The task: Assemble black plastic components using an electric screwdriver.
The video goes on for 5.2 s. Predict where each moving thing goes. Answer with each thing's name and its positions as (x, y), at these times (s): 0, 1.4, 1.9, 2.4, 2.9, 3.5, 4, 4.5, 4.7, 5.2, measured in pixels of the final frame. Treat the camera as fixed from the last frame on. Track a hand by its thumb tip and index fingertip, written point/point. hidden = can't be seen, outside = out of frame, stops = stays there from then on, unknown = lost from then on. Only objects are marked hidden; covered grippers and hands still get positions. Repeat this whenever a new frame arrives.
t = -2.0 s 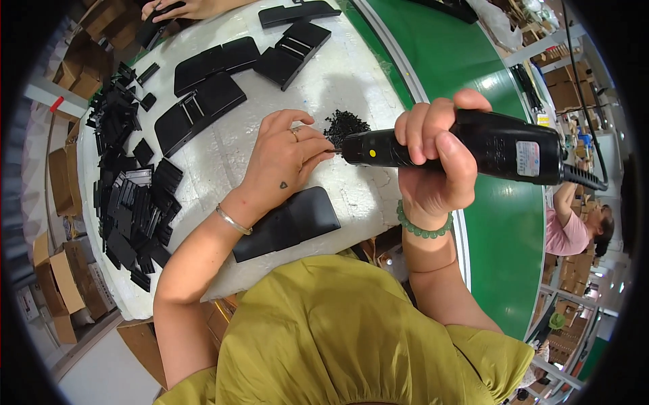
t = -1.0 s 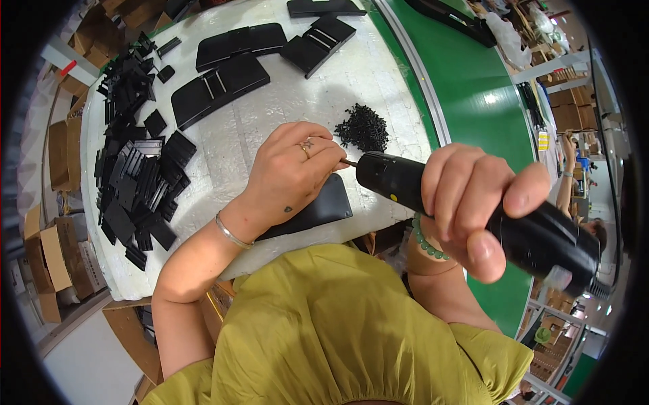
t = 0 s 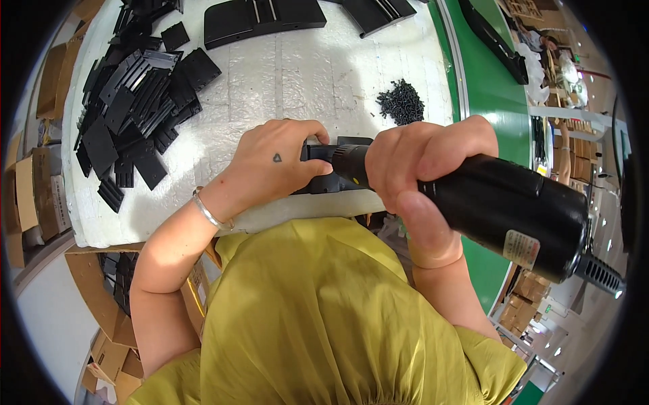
black electric screwdriver: (467, 200) (512, 151) (530, 202) (499, 229) (445, 250) (416, 265) (494, 245) (441, 176) (469, 201) (434, 149)
black plastic stand assembly: (319, 167) (338, 171) (338, 171) (338, 171) (322, 166) (325, 167) (322, 142) (363, 174) (392, 188) (84, 187)
left hand: (325, 165)/(318, 142) (372, 131)/(378, 108) (379, 148)/(372, 134) (349, 150)/(355, 82) (323, 173)/(311, 143) (326, 174)/(312, 145) (318, 149)/(305, 119) (300, 148)/(333, 140) (225, 181)/(295, 168) (86, 220)/(88, 214)
right hand: (389, 199)/(436, 160) (508, 138)/(522, 105) (542, 233)/(575, 196) (486, 252)/(530, 220) (407, 277)/(450, 246) (367, 281)/(406, 262) (494, 266)/(526, 194) (383, 206)/(395, 146) (408, 234)/(436, 146) (408, 142)/(415, 96)

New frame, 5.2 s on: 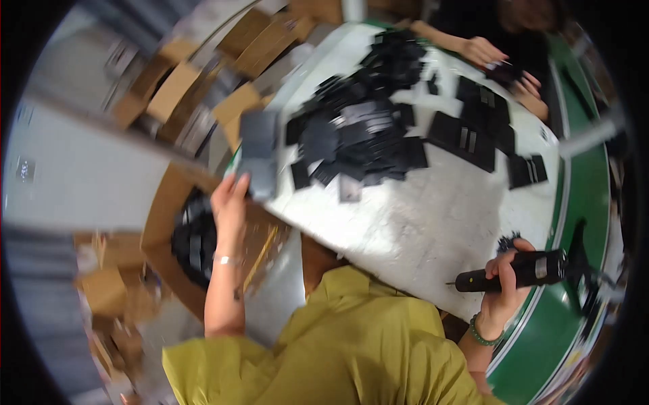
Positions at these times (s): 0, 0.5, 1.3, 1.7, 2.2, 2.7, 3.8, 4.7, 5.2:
black electric screwdriver: (512, 273) (506, 288) (549, 287) (552, 287) (560, 302) (554, 313) (548, 311) (541, 315) (528, 308)
black plastic stand assembly: (462, 141) (462, 141) (429, 264) (445, 266) stops
small black plastic cover plate: (404, 114) (404, 114) (404, 114) (404, 114) (404, 114) (404, 114) (450, 208) (442, 258) (439, 262)
left hand: (246, 177)/(246, 174) (434, 161)/(446, 112) (400, 280)/(434, 240) (473, 257)/(488, 239) (496, 251)/(503, 244) (489, 266)/(491, 259) (449, 198)/(464, 186) (440, 256)/(457, 247) (443, 272)/(448, 250)
right hand: (501, 263)/(515, 238) (478, 269)/(503, 255) (549, 270)/(560, 262) (551, 267)/(561, 263) (565, 295)/(580, 284) (551, 317)/(568, 307) (556, 312)/(579, 289) (551, 319)/(577, 294) (512, 311)/(544, 289)

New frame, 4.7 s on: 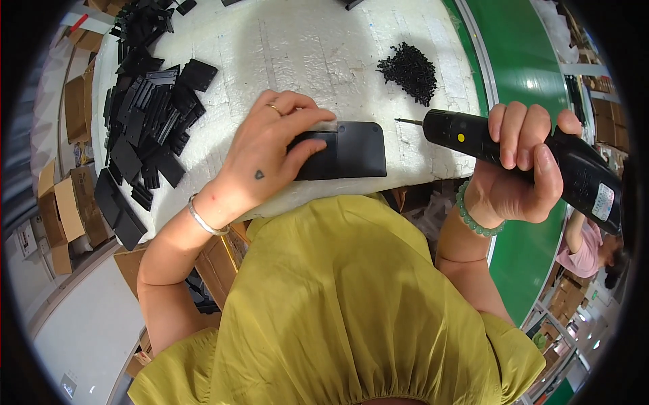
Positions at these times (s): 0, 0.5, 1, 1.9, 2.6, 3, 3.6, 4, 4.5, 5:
black electric screwdriver: (522, 157) (471, 193) (422, 167) (528, 103) (515, 88) (559, 136) (541, 200) (441, 232) (406, 231) (402, 237)
black plastic stand assembly: (322, 152) (329, 153) (334, 150) (330, 148) (337, 152) (337, 152) (337, 152) (327, 148) stops
small black plastic cover plate: (318, 147) (326, 149) (333, 142) (327, 144) hidden hidden hidden (326, 143) (329, 144) (332, 144)
left hand: (316, 146)/(328, 121) (340, 158)/(330, 128) (342, 153)/(335, 126) (335, 162)/(327, 128) (386, 91)/(383, 77) (386, 69)/(391, 78) (373, 110)/(387, 94) (337, 156)/(326, 113) (337, 159)/(328, 127) (344, 157)/(330, 127)
right hand: (544, 159)/(571, 103) (431, 210)/(493, 127) (363, 172)/(400, 108) (534, 86)/(545, 44) (504, 67)/(521, 42) (580, 152)/(608, 116) (561, 262)/(612, 223) (419, 272)/(468, 228) (370, 258)/(409, 226) (350, 245)/(394, 247)

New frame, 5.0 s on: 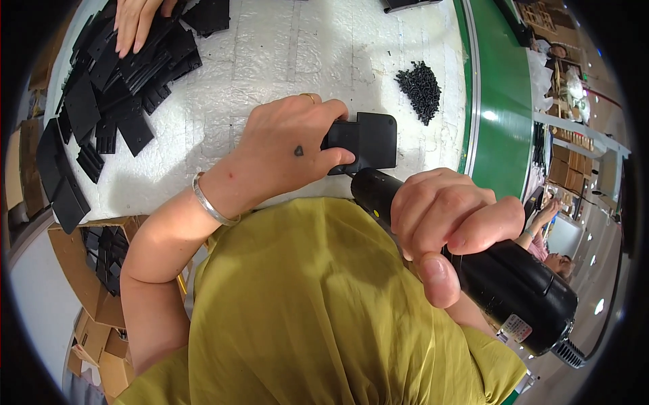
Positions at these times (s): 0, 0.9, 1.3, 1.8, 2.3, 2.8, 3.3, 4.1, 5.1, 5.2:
black electric screwdriver: (467, 253) (477, 180) (448, 136) (450, 112) (485, 111) (516, 197) (517, 86) (569, 176) (533, 158) (528, 152)
black plastic stand assembly: (342, 145) (414, 153) (271, 63) (51, 191) hidden hidden hidden hidden hidden hidden
black plastic stand assembly: outside outside outside outside outside outside (316, 125) (363, 132) (334, 128) (337, 129)
left hand: (348, 155)/(339, 120) (353, 111)/(358, 136) (242, 167)/(233, 160) (63, 218)/(67, 209) (38, 263)/(36, 227) outside (318, 152)/(355, 94) (405, 111)/(404, 97) (343, 138)/(331, 103) (346, 135)/(333, 103)
right hand: (412, 258)/(451, 261) (440, 186)/(452, 110) (457, 154)/(440, 57) (457, 94)/(446, 38) (465, 101)/(467, 57) (515, 189)/(520, 159) (512, 61)/(521, 53) (579, 192)/(604, 152) (496, 138)/(526, 81) (484, 131)/(515, 76)

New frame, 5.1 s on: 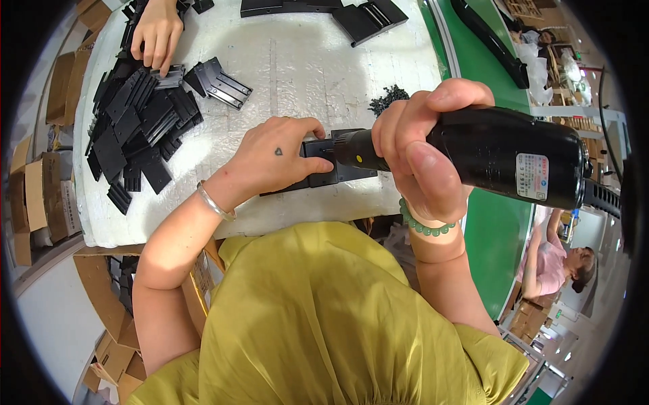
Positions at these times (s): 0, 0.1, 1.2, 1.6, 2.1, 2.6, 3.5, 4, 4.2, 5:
black electric screwdriver: (461, 152) (454, 148) (516, 128) (481, 111) (500, 126) (524, 178) (436, 219) (418, 225) (418, 218) (421, 175)
black plastic stand assembly: (319, 162) (322, 162) (322, 161) (326, 160) (332, 161) (332, 161) (323, 160) (325, 159) (325, 154) (347, 165)
left hand: (328, 169)/(316, 140) (330, 167)/(318, 140) (322, 172)/(315, 135) (333, 149)/(331, 124) (369, 118)/(373, 106) (384, 137)/(384, 127) (325, 168)/(312, 140) (328, 166)/(313, 140) (327, 160)/(313, 134) (186, 147)/(236, 185)
right hand: (415, 145)/(438, 82) (403, 142)/(426, 82) (513, 109)/(525, 81) (468, 87)/(482, 76) (489, 106)/(506, 86) (548, 196)/(579, 165) (398, 231)/(435, 201) (363, 234)/(410, 206) (359, 220)/(407, 191) (372, 221)/(380, 136)

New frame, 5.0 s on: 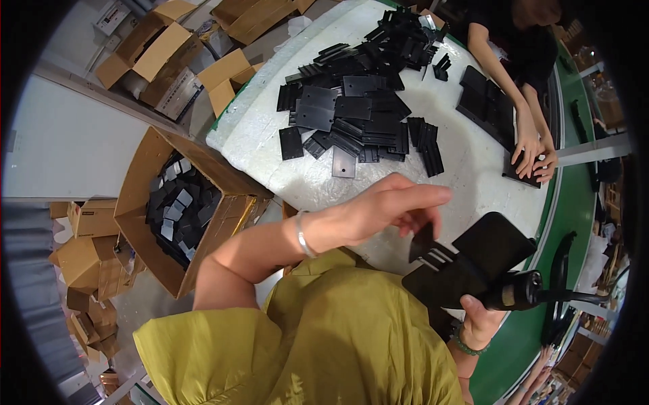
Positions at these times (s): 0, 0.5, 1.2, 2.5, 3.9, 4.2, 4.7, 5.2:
black electric screwdriver: (502, 294) (491, 266) (505, 295) (537, 316) (547, 337) (549, 338) (541, 315) (529, 298)
black plastic stand assembly: (469, 263) (329, 116) (246, 121) stops
black plastic stand assembly: hidden hidden (493, 124) (448, 255) (452, 258) (452, 258) (452, 258) (450, 252)
left hand: (442, 193)/(433, 232) (290, 144)/(292, 138) (473, 131)/(486, 103) (425, 263)/(462, 237) (501, 276)/(507, 269) (496, 278)/(502, 275) (483, 262)/(501, 237) (448, 256)/(456, 238)
right hand: (462, 304)/(494, 259) (478, 265)/(489, 227) (480, 275)/(505, 262) (542, 301)/(551, 297) (549, 350)/(571, 340) (541, 355)/(563, 349) (531, 328)/(561, 313) (513, 291)/(540, 273)

